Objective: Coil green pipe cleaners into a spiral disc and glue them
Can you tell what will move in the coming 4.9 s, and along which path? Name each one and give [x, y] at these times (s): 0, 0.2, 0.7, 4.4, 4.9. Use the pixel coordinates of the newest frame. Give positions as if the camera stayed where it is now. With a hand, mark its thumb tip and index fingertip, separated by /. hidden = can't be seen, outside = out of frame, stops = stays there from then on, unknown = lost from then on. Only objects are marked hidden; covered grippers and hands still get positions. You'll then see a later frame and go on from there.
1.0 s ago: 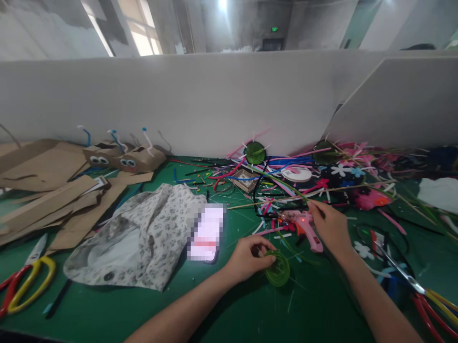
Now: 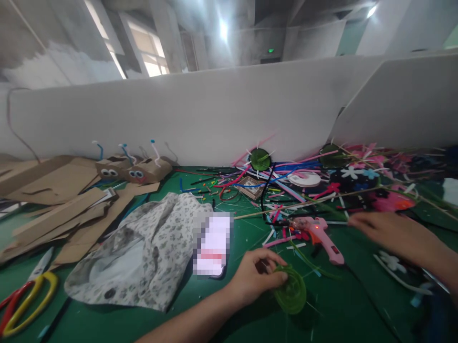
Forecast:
long green pipe cleaners: [432, 205] [420, 164] [327, 214] [327, 206] [329, 219]
left hand: [292, 278]/[285, 269] [291, 278]/[285, 270] [289, 274]/[284, 266] [285, 271]/[281, 265] [284, 268]/[279, 262]
right hand: [371, 209]/[368, 207] [378, 204]/[372, 202] [337, 222]/[336, 224] [332, 210]/[329, 204] [332, 223]/[330, 218]

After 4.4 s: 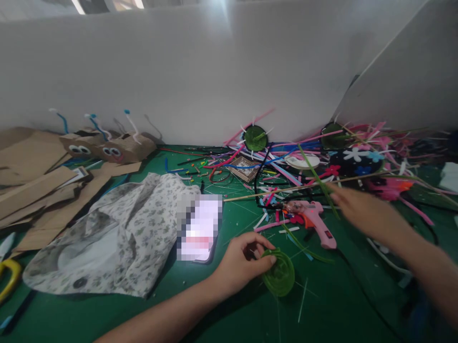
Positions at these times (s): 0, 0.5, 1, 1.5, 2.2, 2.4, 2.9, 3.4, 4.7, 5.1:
green pipe cleaner spiral disc: [278, 273] [277, 271] [274, 264] [273, 262] [271, 257] [271, 258] [271, 256] [271, 257] [272, 264] [284, 318]
pink hot glue gun: [311, 216] [311, 216] [306, 212] [309, 214] [307, 220] [306, 220] [306, 219] [305, 220] [312, 213] [322, 209]
long green pipe cleaners: [326, 191] [327, 204] [338, 204] stops
left hand: [277, 259]/[273, 252] [276, 256]/[271, 250] [272, 249]/[266, 246] [271, 247]/[265, 243] [267, 243]/[261, 238] [267, 244]/[261, 239] [267, 245]/[262, 239] [267, 245]/[262, 239] [267, 246]/[263, 241] [287, 311]/[289, 303]
right hand: [330, 194]/[328, 188] [329, 208]/[326, 202] [303, 216]/[312, 200] [308, 220]/[312, 204] [314, 229]/[312, 209] [313, 227]/[311, 210] [314, 227]/[310, 212] [313, 229]/[309, 212] [318, 225]/[318, 204] [331, 221]/[334, 199]

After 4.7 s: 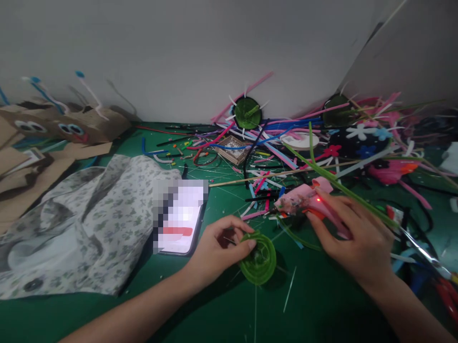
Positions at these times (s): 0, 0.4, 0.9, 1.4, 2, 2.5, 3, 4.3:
green pipe cleaner spiral disc: [258, 259] [269, 323] [270, 326] [270, 328] [260, 267] [259, 267] [261, 269] [263, 270]
pink hot glue gun: [308, 200] [321, 196] [320, 203] [301, 210] [326, 210] [324, 212] [318, 213] [316, 213]
left hand: [254, 239]/[250, 233] [272, 315]/[275, 304] [273, 317]/[276, 308] [274, 323]/[275, 311] [262, 251]/[256, 243] [260, 249]/[255, 241] [261, 251]/[255, 243] [263, 253]/[256, 246]
right hand: [314, 214]/[317, 192] [328, 210]/[338, 187] [332, 214]/[334, 203] [309, 219]/[306, 214] [321, 217]/[341, 202] [319, 222]/[340, 207] [315, 224]/[335, 201] [318, 225]/[332, 201]

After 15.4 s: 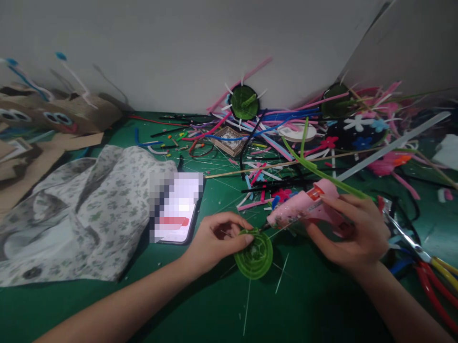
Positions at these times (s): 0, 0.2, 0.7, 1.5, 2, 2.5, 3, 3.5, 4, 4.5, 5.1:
green pipe cleaner spiral disc: [253, 253] [254, 253] [253, 253] [255, 259] [256, 264] [255, 257] [256, 255] [255, 253] [255, 252] [255, 253] [257, 257]
pink hot glue gun: [306, 204] [307, 204] [311, 200] [308, 204] [312, 204] [312, 203] [310, 203] [312, 203] [315, 202] [317, 201] [312, 202]
left hand: [254, 239]/[250, 232] [254, 238]/[250, 232] [255, 239]/[250, 234] [255, 243]/[250, 238] [255, 248]/[253, 242] [254, 240]/[251, 236] [254, 240]/[251, 236] [251, 239]/[250, 234] [250, 239]/[250, 236] stops
right hand: [309, 215]/[321, 197] [309, 214]/[321, 196] [312, 211]/[328, 192] [312, 214]/[323, 194] [312, 213]/[324, 192] [313, 214]/[325, 194] [313, 214]/[325, 193] [314, 214]/[326, 194] [317, 214]/[329, 192] [317, 212]/[331, 191] [312, 214]/[328, 191]

